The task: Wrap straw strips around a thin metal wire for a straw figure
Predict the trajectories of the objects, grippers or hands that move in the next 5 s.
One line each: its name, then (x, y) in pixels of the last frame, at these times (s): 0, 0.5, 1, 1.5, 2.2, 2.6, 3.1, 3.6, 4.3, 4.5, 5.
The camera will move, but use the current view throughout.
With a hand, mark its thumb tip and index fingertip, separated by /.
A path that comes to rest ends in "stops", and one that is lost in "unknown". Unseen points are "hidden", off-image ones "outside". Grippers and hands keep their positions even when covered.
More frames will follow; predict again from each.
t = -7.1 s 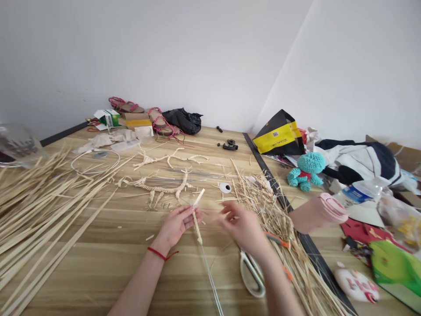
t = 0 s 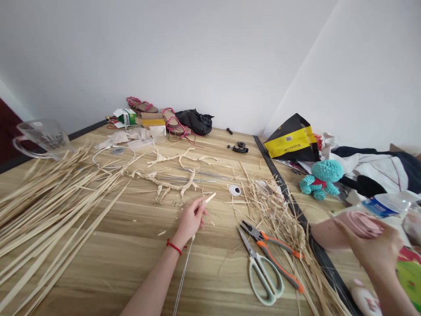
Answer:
straw-wrapped metal wire: (193, 236) (194, 238) (195, 239) (196, 242) (196, 249) (199, 247) (202, 244) (205, 244) (209, 240) stops
left hand: (206, 206)/(206, 198) (208, 208)/(207, 205) (207, 208)/(207, 201) (201, 203)/(202, 194) (192, 198)/(196, 196) (194, 197)/(199, 202) (197, 202)/(204, 203) (198, 201)/(200, 204) (198, 202)/(199, 194) (201, 203)/(201, 201) (205, 205)/(203, 207)

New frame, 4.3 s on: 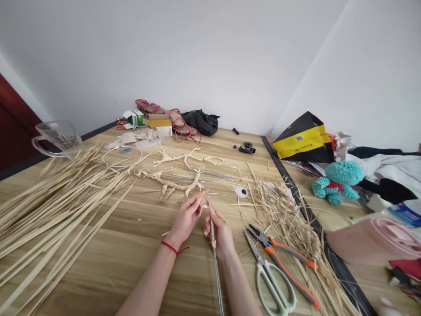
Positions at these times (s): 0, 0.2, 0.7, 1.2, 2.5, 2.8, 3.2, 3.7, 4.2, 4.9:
left hand: (203, 202)/(204, 194) (205, 204)/(205, 202) (210, 206)/(208, 208) (208, 206)/(208, 204) (211, 204)/(212, 202) (197, 195)/(209, 198) (203, 199)/(210, 199) (209, 203)/(208, 199) (198, 197)/(211, 200) (209, 203)/(210, 204)
right hand: (211, 211)/(208, 204) (212, 210)/(209, 206) (213, 209)/(207, 215) (213, 209)/(207, 216) (211, 208)/(205, 216) (212, 208)/(206, 215) (212, 208)/(205, 218) (210, 208)/(205, 218) (212, 208)/(206, 219) (215, 208)/(208, 206)

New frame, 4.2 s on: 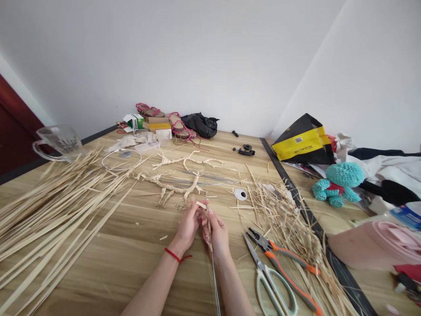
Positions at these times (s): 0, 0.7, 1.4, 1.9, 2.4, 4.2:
left hand: (196, 200)/(209, 203) (208, 206)/(209, 207) stops
right hand: (211, 211)/(204, 222) (213, 211)/(206, 209) (211, 213)/(212, 200) (212, 213)/(211, 201) (211, 213)/(211, 201) (206, 213)/(204, 209)

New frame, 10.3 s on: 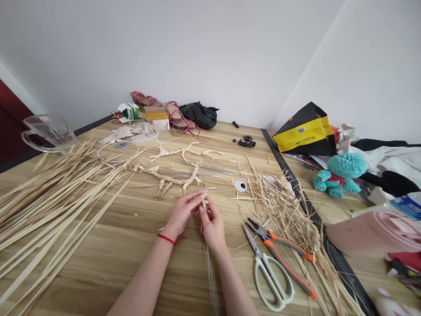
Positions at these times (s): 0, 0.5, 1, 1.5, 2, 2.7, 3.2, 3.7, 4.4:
straw-wrapped metal wire: (207, 236) (206, 235) (204, 235) (202, 236) (201, 236) (204, 236) (200, 231) (199, 228) (190, 231)
left hand: (205, 199)/(205, 192) (205, 200)/(205, 193) (205, 200)/(204, 194) (204, 200)/(202, 195) (202, 196)/(201, 196) (202, 195)/(200, 199) (207, 198)/(207, 205) (206, 196)/(206, 205) (207, 195)/(202, 210)
right hand: (202, 207)/(204, 196) (210, 201)/(214, 202) (209, 202)/(208, 211) (209, 204)/(208, 212) (213, 204)/(208, 213) (204, 206)/(200, 219) (206, 203)/(203, 213) (208, 201)/(206, 213) (208, 201)/(206, 212)

